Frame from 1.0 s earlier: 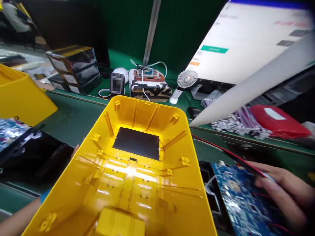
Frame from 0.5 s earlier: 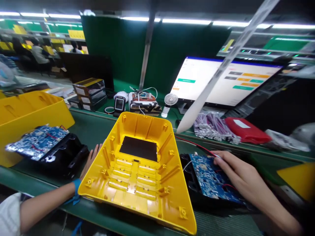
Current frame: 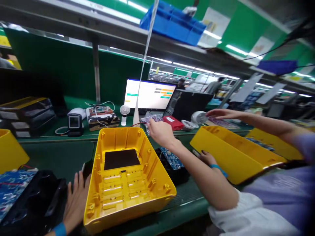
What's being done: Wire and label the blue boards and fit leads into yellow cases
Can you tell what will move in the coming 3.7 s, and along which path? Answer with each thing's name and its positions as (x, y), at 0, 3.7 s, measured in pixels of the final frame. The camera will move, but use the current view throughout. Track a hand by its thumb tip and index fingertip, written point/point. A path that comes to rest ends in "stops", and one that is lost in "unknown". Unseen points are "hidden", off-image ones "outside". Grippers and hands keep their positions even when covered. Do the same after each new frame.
red and black test lead: (141, 123) (122, 146)
right hand: (148, 124)/(151, 125) (137, 162)/(138, 165)

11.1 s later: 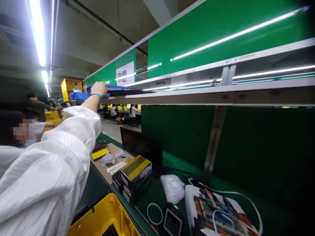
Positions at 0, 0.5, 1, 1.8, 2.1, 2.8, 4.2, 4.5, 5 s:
black perforated foam sheet with cream backing: (123, 89) (128, 78) (101, 145) hidden hidden hidden hidden hidden hidden
left hand: (109, 91)/(108, 87) (111, 74)/(111, 71) (60, 218)/(56, 213) unknown

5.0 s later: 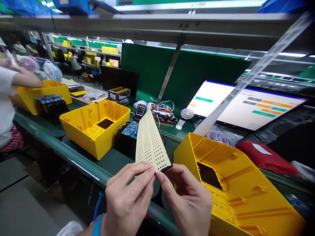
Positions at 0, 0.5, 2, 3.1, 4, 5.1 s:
black perforated foam sheet with cream backing: (150, 143) (149, 142) (130, 131) (132, 132) (132, 132) (127, 135)
left hand: (149, 177)/(158, 170) (144, 173)/(152, 163) (105, 161)/(100, 154) (103, 158)/(100, 150) (110, 158)/(105, 150) (100, 150)/(96, 147)
right hand: (157, 175)/(159, 174) (156, 166)/(154, 167) (108, 155)/(109, 151) (108, 153)/(108, 153) (112, 146)/(111, 150) (107, 162)/(114, 154)

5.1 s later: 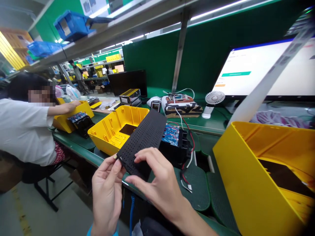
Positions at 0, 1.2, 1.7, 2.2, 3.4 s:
black perforated foam sheet with cream backing: (145, 140) (139, 141) (154, 127) (157, 131) (163, 138)
left hand: (120, 159)/(116, 156) (128, 161)/(118, 148) (124, 166)/(121, 147) (132, 175)/(129, 166) (150, 173)/(154, 164)
right hand: (130, 172)/(136, 162) (169, 152)/(161, 152) (154, 157)/(154, 144) (159, 152)/(158, 149) (153, 170)/(152, 173)

